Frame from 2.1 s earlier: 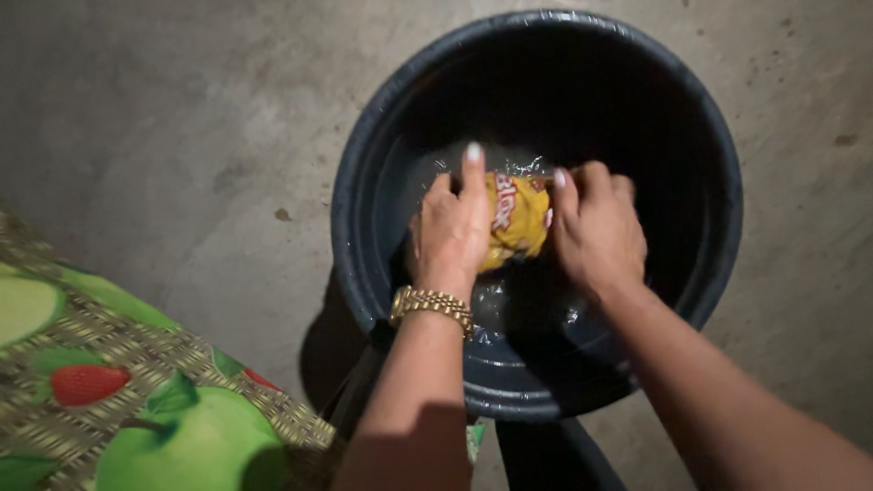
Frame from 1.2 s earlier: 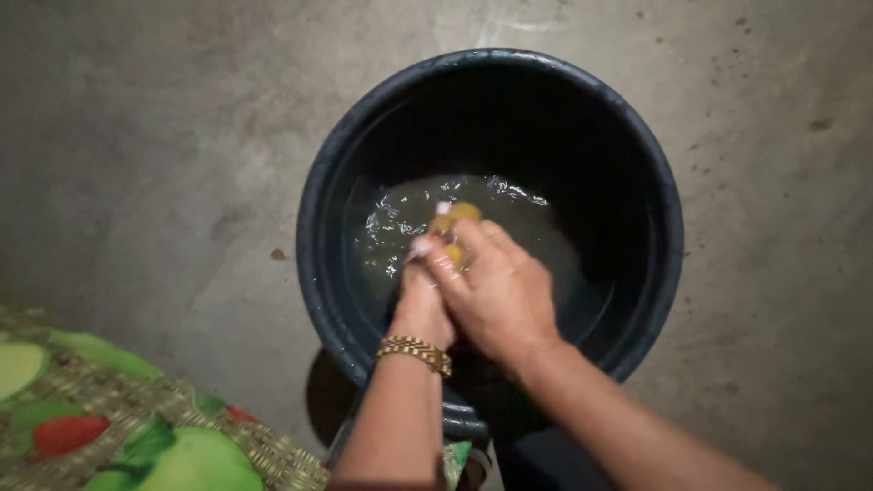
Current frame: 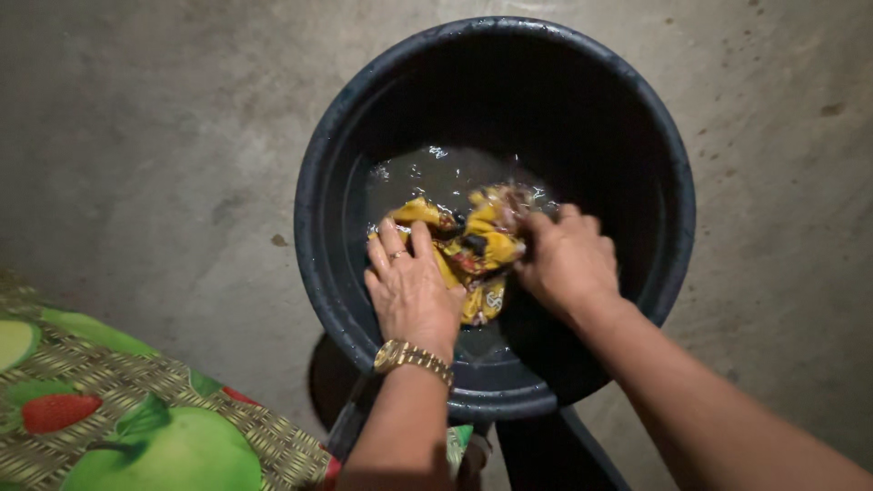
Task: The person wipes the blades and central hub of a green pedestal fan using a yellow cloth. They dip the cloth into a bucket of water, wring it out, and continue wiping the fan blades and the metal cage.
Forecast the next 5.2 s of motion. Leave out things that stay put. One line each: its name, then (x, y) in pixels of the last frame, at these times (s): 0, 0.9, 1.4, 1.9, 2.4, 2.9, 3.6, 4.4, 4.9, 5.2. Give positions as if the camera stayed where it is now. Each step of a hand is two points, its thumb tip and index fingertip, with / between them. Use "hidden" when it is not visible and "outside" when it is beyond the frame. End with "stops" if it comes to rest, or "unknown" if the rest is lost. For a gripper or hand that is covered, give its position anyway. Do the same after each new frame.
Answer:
yellow printed cloth: (471, 252) (485, 229) (518, 226) (505, 238) (513, 211) (479, 182) (522, 222) (508, 197) (504, 176) (492, 218)
left hand: (458, 289)/(419, 221) (473, 247)/(473, 258) (473, 155)/(525, 166) (458, 157)/(490, 172) (475, 141)/(496, 175) (527, 143)/(485, 166) (477, 145)/(510, 170) (444, 140)/(438, 139) (486, 172)/(503, 168) (478, 160)/(496, 166)
right hand: (521, 268)/(517, 217) (530, 260)/(515, 224) (564, 186)/(503, 190) (521, 162)/(474, 203) (540, 158)/(486, 182) (550, 136)/(510, 167) (514, 148)/(512, 187) (497, 133)/(503, 153) (464, 202)/(466, 195) (493, 183)/(492, 166)

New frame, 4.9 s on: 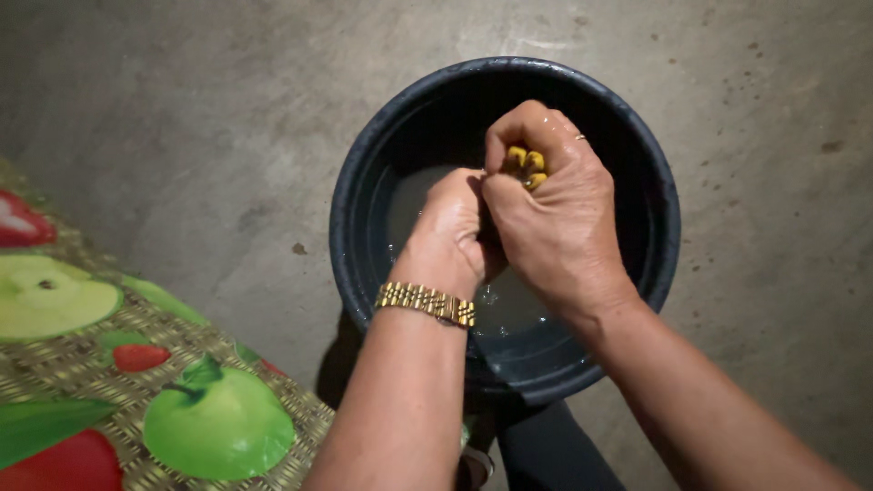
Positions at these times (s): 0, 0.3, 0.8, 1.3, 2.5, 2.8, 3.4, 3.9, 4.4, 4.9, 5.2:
yellow printed cloth: (525, 166) (510, 206) (501, 183) (525, 204) (544, 448) outside hidden hidden hidden hidden hidden
left hand: (505, 172)/(521, 169) (501, 158)/(514, 169) (526, 145)/(511, 186) (493, 168)/(516, 199) outside/(517, 415) outside unknown
right hand: (495, 174)/(500, 164) (516, 170)/(517, 153) (551, 115)/(509, 179) (531, 137)/(527, 193) (602, 400)/(588, 314) outside/(564, 420) unknown

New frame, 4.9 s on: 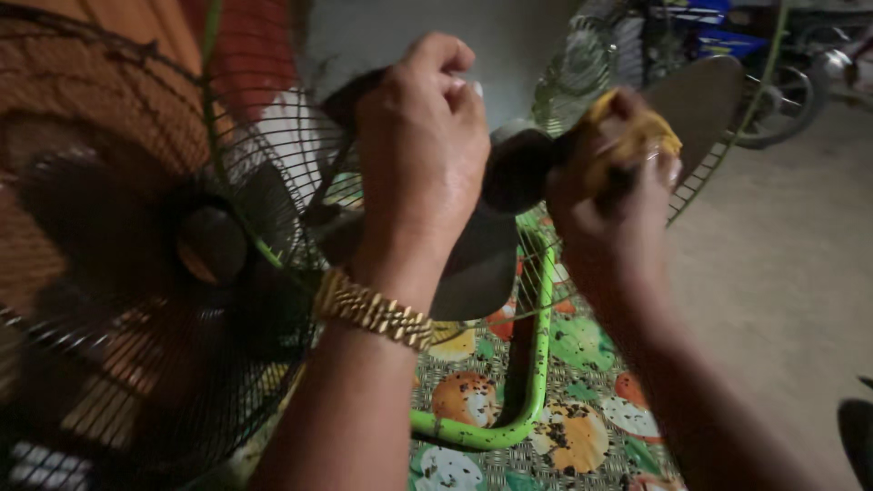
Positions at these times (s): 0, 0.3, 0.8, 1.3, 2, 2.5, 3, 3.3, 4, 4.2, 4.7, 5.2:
yellow printed cloth: (628, 147) (608, 141) (513, 140) (356, 105) (368, 117) (344, 166) (405, 131) (477, 171) (573, 245) (601, 245) (602, 228) (603, 234)
green fan with grey blades: (518, 170) (518, 170) (464, 173) (461, 164) (447, 171) (404, 172) (381, 153) (394, 160) (475, 167) (499, 166) (502, 153) (511, 156)
left hand: (468, 75)/(469, 61) (445, 91)/(448, 66) (355, 122)/(334, 36) (301, 89)/(265, 5) (244, 89)/(250, 52) (197, 38)/outside (216, 68)/(179, 15) (236, 120)/(205, 82) (297, 189)/(211, 143) (337, 213)/(248, 206) (360, 216)/(259, 241) (362, 217)/(251, 250)
right hand: (568, 166)/(605, 116) (552, 171)/(566, 120) (472, 215)/(467, 141) (371, 167)/(341, 82) (344, 183)/(330, 104) (335, 212)/(317, 147) (418, 126)/(415, 84) (481, 171)/(502, 155) (592, 219)/(586, 215) (612, 223)/(600, 217) (611, 201)/(594, 199) (615, 211)/(616, 206)

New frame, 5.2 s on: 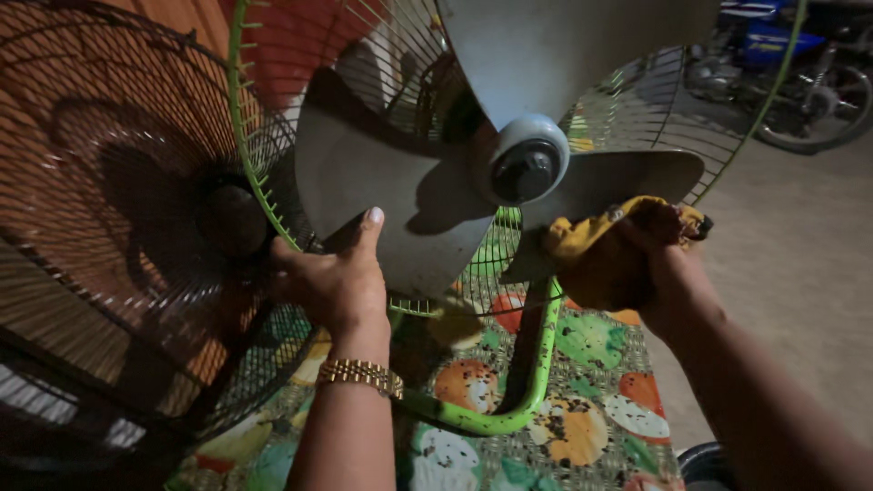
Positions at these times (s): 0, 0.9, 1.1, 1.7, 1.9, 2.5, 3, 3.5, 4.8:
yellow printed cloth: (617, 248) (612, 230) (607, 215) (574, 233) (538, 279) (540, 297) (533, 340) (535, 344) (556, 317)
green fan with grey blades: (525, 166) (525, 162) (532, 154) (530, 146) (523, 149) (529, 159) (518, 169) (505, 178) (469, 214)
left hand: (377, 219)/(273, 244) (385, 228)/(298, 260) (402, 233)/(314, 277) (428, 246)/(352, 303) (412, 241)/(335, 285) (392, 239)/(309, 267) (420, 293)/(361, 306) (448, 375)/(432, 357) (507, 378)/(509, 375)
right hand: (630, 226)/(632, 220) (623, 204)/(620, 208) (616, 181)/(602, 193) (577, 210)/(561, 218) (549, 254)/(536, 257) (554, 280)/(543, 280) (546, 307)/(545, 312) (534, 314)/(537, 326) (548, 302)/(571, 305)

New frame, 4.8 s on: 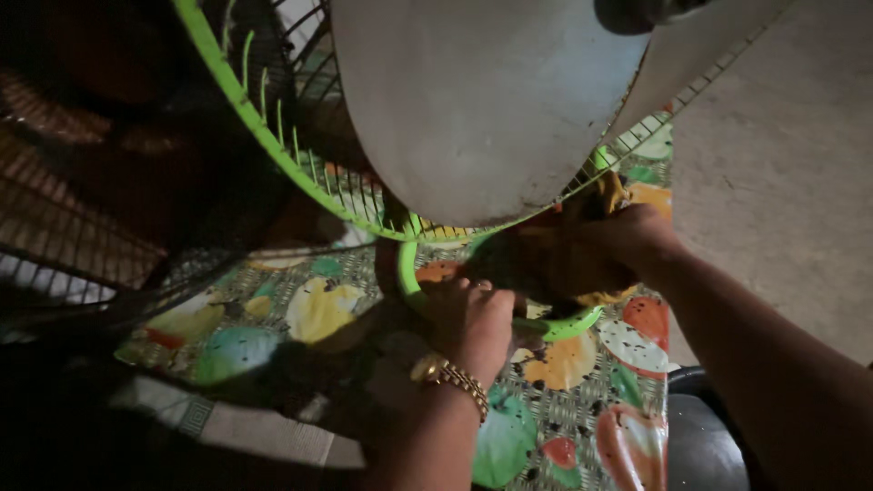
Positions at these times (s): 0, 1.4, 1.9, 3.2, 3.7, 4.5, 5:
yellow printed cloth: (580, 252) (586, 272) (599, 262) (616, 301) (579, 340) (598, 319) (597, 309)
green fan with grey blades: (505, 109) (493, 122) (526, 130) (571, 98) (534, 110) (511, 128) (493, 149)
left hand: (508, 308)/(511, 305) (435, 284)/(420, 257) (462, 309)/(438, 280) (444, 206)/(455, 216) (465, 255)/(451, 250) (462, 269)/(431, 251) (468, 275)/(463, 270)
right hand: (574, 235)/(600, 242) (586, 257)/(608, 257) (595, 241)/(613, 245) (620, 243)/(587, 256) (543, 304)/(556, 301) (636, 274)/(654, 281) (631, 270)/(642, 260)

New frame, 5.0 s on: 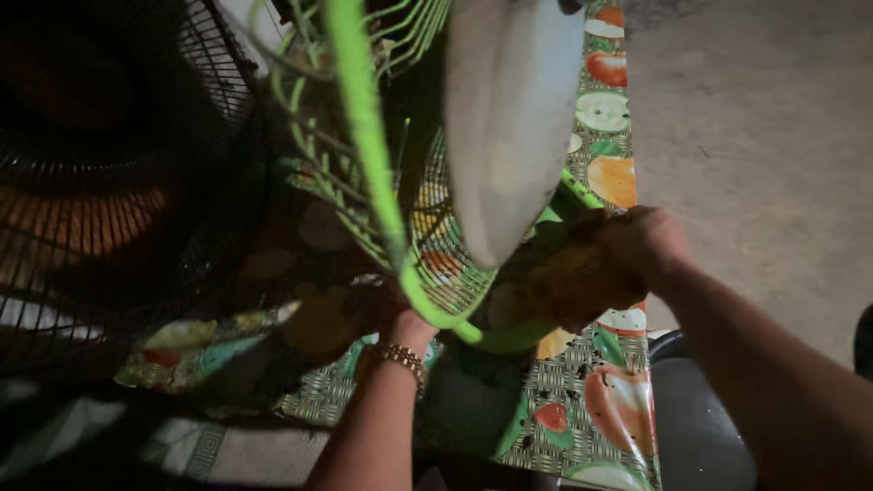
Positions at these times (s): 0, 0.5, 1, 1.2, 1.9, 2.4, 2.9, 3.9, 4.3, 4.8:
yellow printed cloth: (573, 280) (611, 257) (576, 333) (557, 314) (569, 293) (593, 277) (573, 290) (597, 277) (687, 300) (861, 164)
green fan with grey blades: (457, 136) (499, 143) (507, 131) (514, 122) (514, 127) (519, 88) (518, 72) (519, 62) (561, 20) outside
left hand: (446, 259)/(443, 256) (484, 287)/(441, 269) (413, 254)/(411, 264) (430, 256)/(405, 274) (455, 262)/(444, 281) (478, 257)/(461, 267) (451, 259)/(436, 259) (518, 256)/(497, 256) (584, 224)/(546, 216) outside
right hand: (600, 238)/(611, 228) (610, 208)/(608, 216) (586, 270)/(572, 275) (592, 263)/(589, 265) (596, 215)/(601, 224) (611, 225)/(592, 248) (602, 254)/(608, 273) (621, 231)/(607, 248) (754, 243)/(698, 248) (786, 228)/(746, 216)

